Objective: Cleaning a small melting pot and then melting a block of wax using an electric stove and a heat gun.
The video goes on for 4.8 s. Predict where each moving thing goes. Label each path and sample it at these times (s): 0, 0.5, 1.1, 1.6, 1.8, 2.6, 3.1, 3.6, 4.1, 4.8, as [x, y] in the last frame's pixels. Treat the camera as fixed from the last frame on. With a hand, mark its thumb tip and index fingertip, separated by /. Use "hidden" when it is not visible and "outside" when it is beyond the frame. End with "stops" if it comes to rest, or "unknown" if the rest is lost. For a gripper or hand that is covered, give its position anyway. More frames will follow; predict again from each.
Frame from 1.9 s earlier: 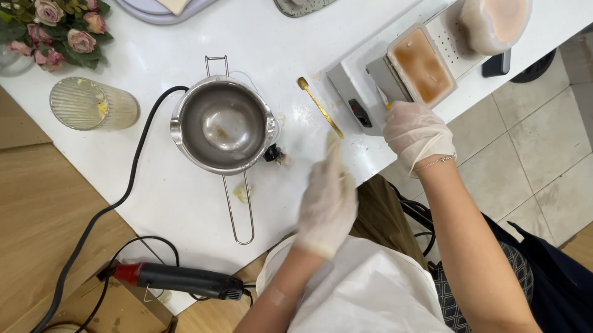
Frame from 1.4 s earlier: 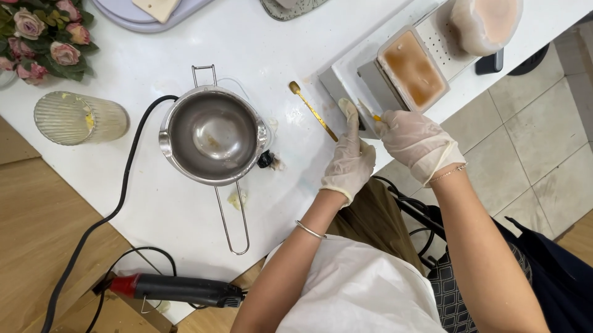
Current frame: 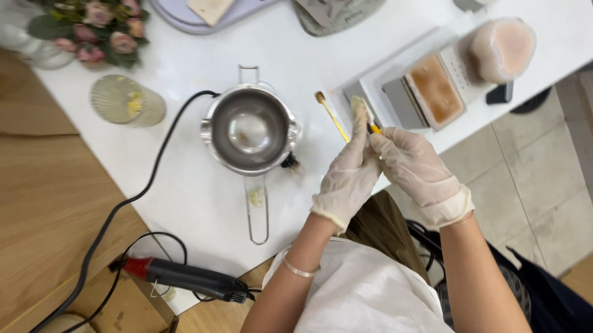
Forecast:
small scraper with yellow handle: [372, 127] [129, 78] [134, 78] [371, 158] [381, 153] [377, 130] [385, 144] [377, 134] [377, 129] [378, 142]
left hand: [372, 152]/[356, 99] [137, 114]/[118, 80] [142, 134]/[121, 108] [246, 213]/[216, 176] [371, 226]/[365, 195] [375, 182]/[368, 150] stops
right hand: [375, 137]/[367, 142] [145, 93]/[144, 90] [164, 88]/[149, 75] [371, 172]/[376, 161] [382, 159]/[386, 159] [377, 143]/[376, 145] [384, 151]/[381, 156] [375, 140]/[372, 149] [375, 135]/[371, 145] [376, 150]/[375, 159]

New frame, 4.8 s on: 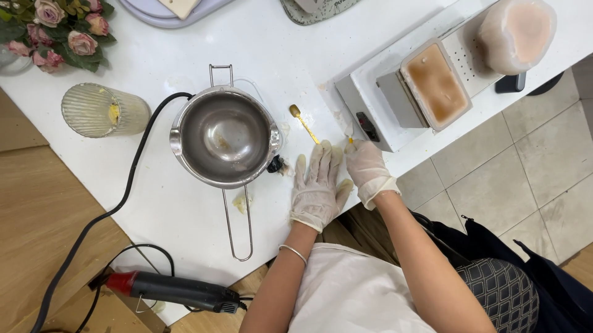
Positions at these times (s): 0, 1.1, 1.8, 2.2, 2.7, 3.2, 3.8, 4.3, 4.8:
small scraper with yellow handle: [350, 138] [342, 116] [324, 97] [322, 95] [323, 93] [329, 100] [325, 91] [316, 84] [331, 92]
right hand: [348, 147]/[348, 155] [341, 122]/[343, 129] [328, 111]/[330, 114] [327, 111]/[328, 112] [328, 109]/[328, 111] [337, 117]/[338, 116] [331, 108]/[330, 108] [329, 112]/[331, 101] [341, 110]/[345, 107]

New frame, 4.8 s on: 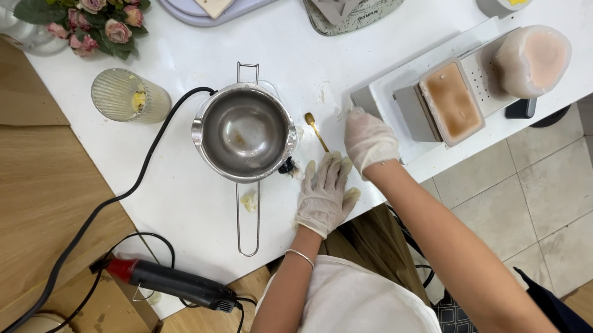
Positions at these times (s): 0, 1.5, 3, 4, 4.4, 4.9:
small scraper with yellow handle: [350, 109] [321, 101] [315, 75] [304, 32] [321, 76] [328, 100]
right hand: [358, 127]/[362, 125] [340, 116]/[342, 113] [330, 74]/[336, 79] [331, 36]/[328, 24] [339, 65]/[329, 65] [349, 94]/[344, 93]

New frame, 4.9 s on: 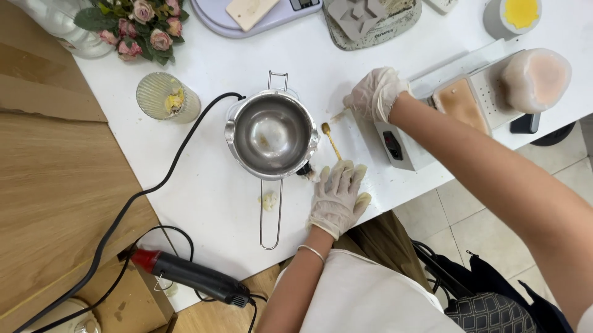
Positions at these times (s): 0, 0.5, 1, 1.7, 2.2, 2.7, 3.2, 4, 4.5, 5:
small scraper with yellow handle: [344, 111] [361, 132] [352, 124] [350, 130] [353, 119] [176, 91] hidden hidden [147, 100] [154, 82]
long gold spoon: [335, 149] [331, 159] hidden hidden hidden [320, 175] stops
left hand: [367, 198]/[360, 167] [362, 188]/[343, 164] [343, 125]/[333, 107] [348, 120]/[336, 108] [354, 126]/[336, 85] [185, 108]/[136, 77] [172, 121]/[123, 75] [189, 111]/[114, 68] [127, 126]/[99, 84] [129, 132]/[91, 95]
right hand: [364, 105]/[359, 104] [368, 144]/[370, 144] [361, 137]/[358, 129] [350, 137]/[347, 125] [353, 145]/[353, 112] [188, 102]/[182, 86] [194, 86]/[162, 69] [196, 91]/[231, 92] [196, 113]/[164, 97] [186, 92]/[173, 83]

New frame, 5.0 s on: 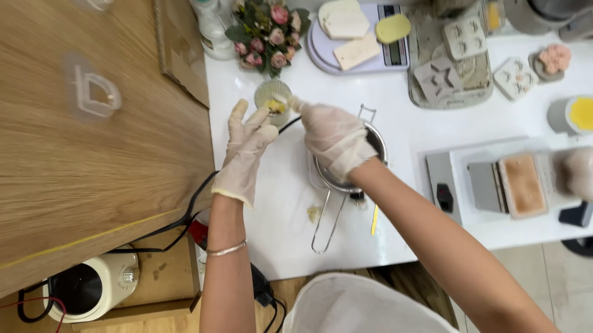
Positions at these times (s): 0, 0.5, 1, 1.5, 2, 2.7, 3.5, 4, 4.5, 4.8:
small scraper with yellow handle: [288, 101] [419, 187] [407, 167] [394, 179] [396, 183] [406, 175] [285, 103] [305, 96] [412, 130] [423, 212]
long gold spoon: [375, 216] [375, 216] [373, 205] [360, 228] [355, 224] stops
left hand: [271, 131]/[243, 98] [425, 276]/[409, 273] [375, 232]/[365, 222] [365, 248]/[355, 243] [407, 216]/[382, 191] [403, 215]/[376, 167] [271, 147]/[259, 101] [272, 126]/[252, 86] [258, 133]/[263, 124] [266, 134]/[256, 127]
right hand: [310, 115]/[299, 106] [419, 190]/[421, 193] [419, 176]/[415, 174] [410, 183]/[405, 182] [406, 191]/[403, 186] [412, 183]/[408, 173] [306, 107]/[306, 102] [320, 96]/[321, 88] [412, 141]/[415, 125] [417, 223]/[418, 204]

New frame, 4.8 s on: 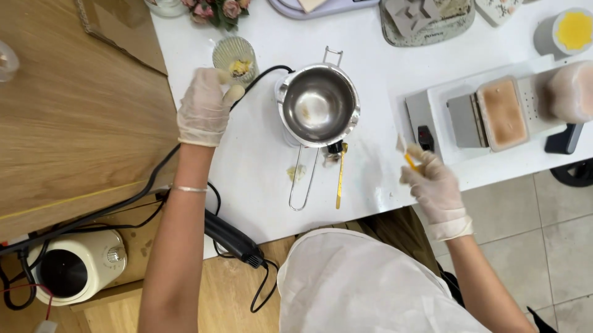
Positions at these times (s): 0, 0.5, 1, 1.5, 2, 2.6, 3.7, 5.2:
small scraper with yellow handle: [409, 159] [353, 185] [379, 196] [399, 196] [420, 144] [426, 142] [391, 154] [406, 172]
long gold spoon: [341, 175] [341, 175] [379, 184] [374, 193] [349, 192] [359, 178] [374, 168] [374, 168]
small crumpled stained scrap: [332, 158] [332, 158] [332, 158] [332, 158] [332, 158] [332, 158] [325, 191] [321, 189]
left hand: [239, 89]/[227, 81] [355, 221]/[352, 202] [376, 225]/[360, 226] [373, 224]/[372, 225] [337, 221]/[336, 223] [350, 212]/[324, 197] [330, 211]/[334, 186] [338, 211]/[335, 197]
right hand: [402, 171]/[404, 153] [347, 189]/[360, 187] [379, 202]/[390, 201] [401, 202]/[397, 198] [427, 155]/[428, 155] [427, 157]/[426, 159] [405, 158]/[401, 157] [415, 178]/[409, 172]

